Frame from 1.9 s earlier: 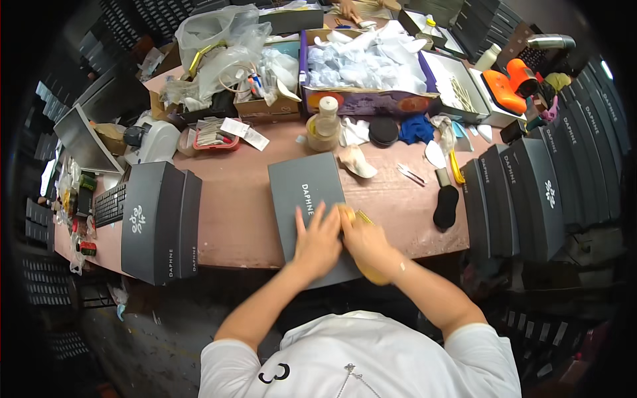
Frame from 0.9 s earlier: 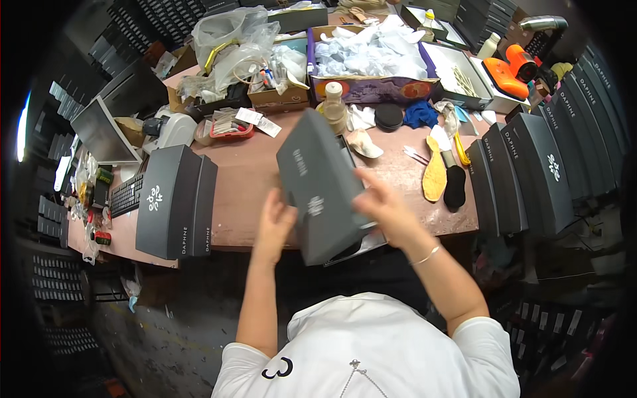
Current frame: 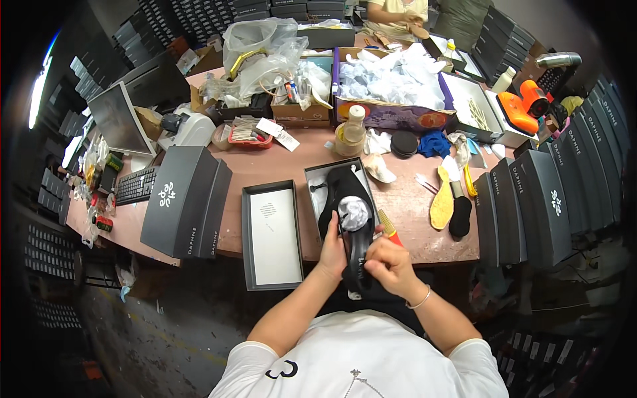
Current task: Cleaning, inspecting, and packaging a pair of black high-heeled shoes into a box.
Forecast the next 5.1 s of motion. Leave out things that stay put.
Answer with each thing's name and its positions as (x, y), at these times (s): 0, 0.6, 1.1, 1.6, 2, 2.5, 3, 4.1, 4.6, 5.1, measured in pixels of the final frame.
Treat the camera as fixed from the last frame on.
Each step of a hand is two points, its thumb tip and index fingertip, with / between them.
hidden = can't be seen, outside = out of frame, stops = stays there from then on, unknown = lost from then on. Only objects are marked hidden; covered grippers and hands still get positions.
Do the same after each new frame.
black high-heeled shoe: (353, 227) (320, 241) (315, 244) (300, 255) (309, 261) (313, 280) (281, 222) stops
black high-heeled shoe: (325, 204) (325, 204) (325, 204) (325, 204) (325, 204) (325, 204) (339, 205) (343, 222) (328, 257) (329, 258)
white toe insert: hidden hidden hidden (312, 250) (312, 237) (289, 215) (275, 200) hidden (282, 203) (282, 203)
white toe insert: hidden hidden hidden hidden hidden hidden hidden (302, 220) (315, 233) (322, 238)
crumpled white paper wad: (352, 212) (318, 216) (351, 207) (351, 207) (351, 207) (351, 207) hidden hidden hidden hidden
left hand: (335, 211)/(371, 214) (296, 227)/(331, 231) (288, 228)/(326, 234) (295, 247)/(311, 248) (299, 246)/(316, 250) (287, 262)/(315, 270) (275, 208)/(275, 211) (294, 193)/(285, 172) (292, 242)/(322, 243) (305, 251)/(327, 252)
right hand: (366, 261)/(374, 259) (325, 219)/(333, 212) (317, 234)/(328, 225) (321, 253)/(319, 233) (321, 252)/(315, 240) (288, 233)/(275, 207) (339, 220)/(335, 199) (368, 228)/(359, 213) (330, 259)/(331, 236) (333, 243)/(333, 237)

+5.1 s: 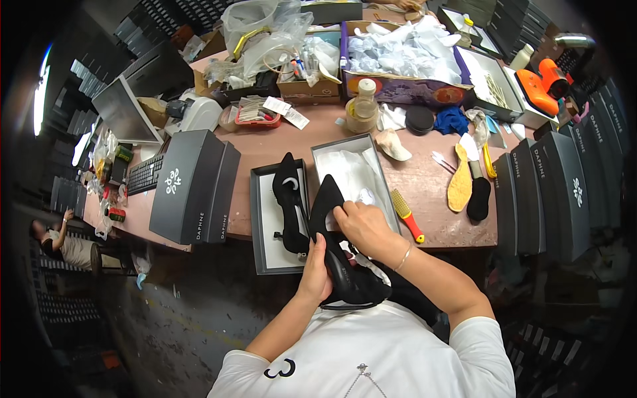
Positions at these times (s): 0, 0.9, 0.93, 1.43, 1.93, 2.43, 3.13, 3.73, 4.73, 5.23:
black high-heeled shoe: (336, 244) (339, 241) (336, 239) (345, 245) (338, 235) (339, 242) (334, 243) (309, 242) (337, 235) (362, 221)
white toe insert: (332, 220) (334, 219) (332, 216) (338, 220) (350, 225) (336, 219) (330, 226) (302, 210) (335, 208) (357, 195)
crumpled white paper wad: hidden hidden hidden hidden hidden hidden hidden (366, 198) (338, 210) (361, 200)
left hand: (315, 234)/(338, 234) (311, 229)/(344, 240) (308, 229)/(341, 239) (322, 233)/(353, 243) (329, 221)/(344, 222) (334, 230)/(342, 229) (321, 236)/(337, 234) (279, 227)/(318, 234) (312, 223)/(345, 227) (336, 210)/(363, 226)
right hand: (344, 224)/(345, 219) (346, 219)/(350, 216) (347, 221)/(351, 219) (345, 217)/(347, 215) (356, 227)/(349, 215) (347, 225)/(344, 217) (345, 226)/(340, 219) (375, 206)/(365, 190) (339, 228)/(344, 216) (372, 199)/(373, 162)

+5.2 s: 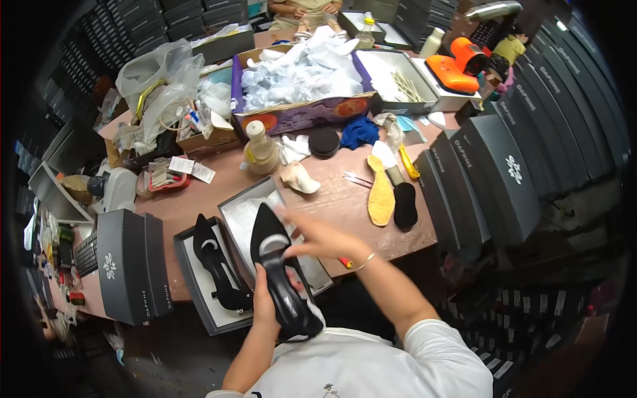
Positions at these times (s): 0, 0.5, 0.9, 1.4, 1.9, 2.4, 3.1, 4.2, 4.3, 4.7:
black high-heeled shoe: (217, 264) (224, 268) (224, 279) (242, 301) (220, 303) (236, 296) (260, 299) (236, 256) (230, 254) (225, 245)
black high-heeled shoe: (281, 274) (274, 246) stops
yellow long-handled brush: (408, 162) (408, 162) (408, 162) (408, 162) (408, 162) (408, 162) (408, 162) (399, 154) (399, 153) (387, 124)
dirty off-white rag: (392, 129) (392, 129) (392, 129) (392, 129) (392, 129) (392, 129) (392, 129) (392, 129) (392, 129) (369, 135)
white toe insert: (384, 154) (393, 156) (202, 279) (219, 291) (197, 297) (210, 288) (237, 284) hidden hidden hidden
crumpled white paper wad: hidden hidden hidden hidden (266, 258) (234, 296) (248, 280) (227, 229) (221, 228) (215, 219)
left hand: (256, 264)/(288, 272) (228, 268)/(214, 257) (185, 268)/(218, 255) (221, 299)/(248, 289) (194, 303)/(228, 297) (214, 298)/(238, 280) (267, 304)/(281, 299) (221, 258)/(247, 255) (215, 258)/(239, 252) (222, 247)/(237, 246)
right hand: (290, 244)/(283, 206) (395, 150)/(393, 138) (247, 276)/(230, 273) (247, 296)/(240, 292) (266, 266)/(263, 260) (238, 297)/(235, 288) (244, 276)/(226, 236) (403, 155)/(408, 147) (400, 154)/(405, 142) (385, 130)/(390, 114)

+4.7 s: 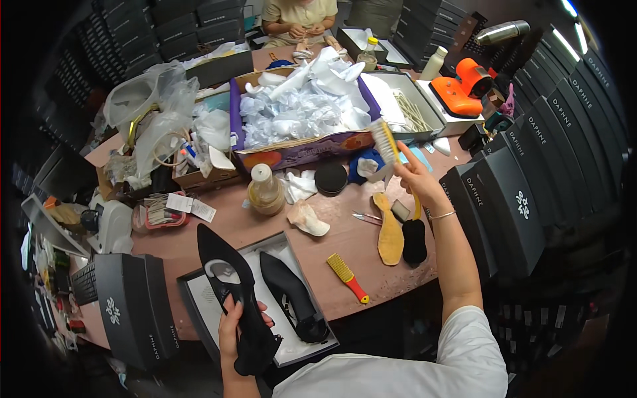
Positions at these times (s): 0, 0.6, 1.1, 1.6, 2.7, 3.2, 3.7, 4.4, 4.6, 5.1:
black high-heeled shoe: (235, 297) (282, 299) (309, 291) (292, 336) (297, 336) (289, 329) (273, 323) (275, 341) (265, 342) (255, 337)
yellow long-handled brush: (396, 159) (400, 181) (329, 327) (327, 293) (327, 261) (327, 252) (359, 254) (322, 276) (326, 339) (336, 318)
dirty off-white rag: (376, 169) (392, 218) (391, 225) stops
crumpled white paper wad: (223, 272) (268, 271) (309, 270) (296, 313) hidden hidden hidden hidden hidden hidden
left hand: (234, 301)/(248, 298) (279, 305)/(299, 293) (314, 305)/(326, 303) (294, 345)/(289, 335) (245, 354)/(280, 326) (264, 351)/(272, 316) (272, 368)/(249, 336) (260, 380)/(250, 359) (253, 383)/(238, 360) (246, 378)/(231, 358)
right hand: (394, 165)/(397, 145) (400, 182)/(390, 177) (360, 336)/(353, 325) (368, 296)/(347, 282) (328, 257)/(314, 262) (344, 291)/(330, 270) (350, 297)/(339, 285) (339, 302)/(322, 293) (353, 343)/(337, 330) (358, 330)/(347, 311)

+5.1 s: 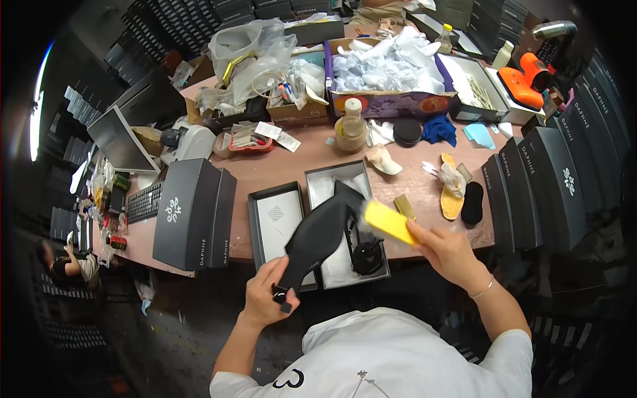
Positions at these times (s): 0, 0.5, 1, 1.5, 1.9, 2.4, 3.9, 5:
black high-heeled shoe: (316, 242) (320, 235) (286, 213) (286, 221) stops
black high-heeled shoe: (360, 234) (360, 234) (360, 234) (328, 213) (372, 241) (366, 237) (283, 210) (353, 205)
yellow long-handled brush: (398, 227) (399, 183) (380, 224) (344, 267) (454, 165) (441, 165) (362, 262) (426, 208)
black oval sponge pad: (472, 203) (472, 203) (472, 203) (472, 203) (472, 203) (472, 203) (472, 203) (411, 128)
left hand: (290, 289)/(285, 258) (291, 284)/(288, 259) (300, 254)/(269, 215) (345, 231)/(351, 220) (364, 278)/(366, 272) (354, 275)/(358, 265) (245, 177)/(267, 184) (324, 186)/(371, 204)
right hand: (415, 248)/(409, 224) (398, 217)/(392, 192) (375, 245)/(382, 230) (357, 292)/(354, 267) (456, 199)/(446, 186) (418, 229)/(409, 214) (386, 280)/(373, 263) (408, 133)/(406, 125)

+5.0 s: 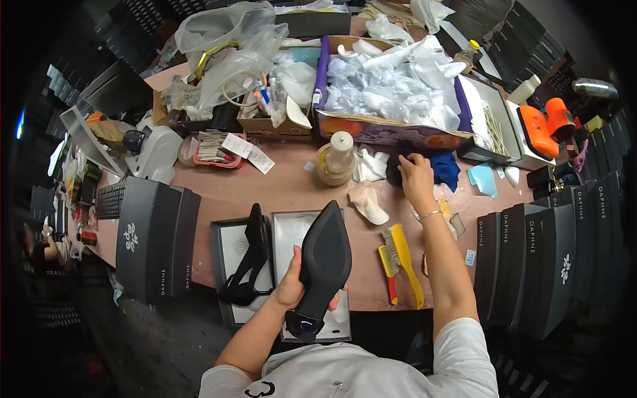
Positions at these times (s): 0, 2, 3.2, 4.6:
black high-heeled shoe: (249, 259) (249, 259) (254, 254) (300, 309)
black oval sponge pad: (406, 167) (325, 354) (410, 216) (360, 287)
left hand: (289, 244)/(343, 266) (268, 259)/(323, 273) (266, 273)/(244, 245) (295, 338)/(299, 322)
right hand: (401, 167)/(401, 157) (333, 336)/(325, 330) (411, 216)/(418, 199) (353, 283)/(346, 275)

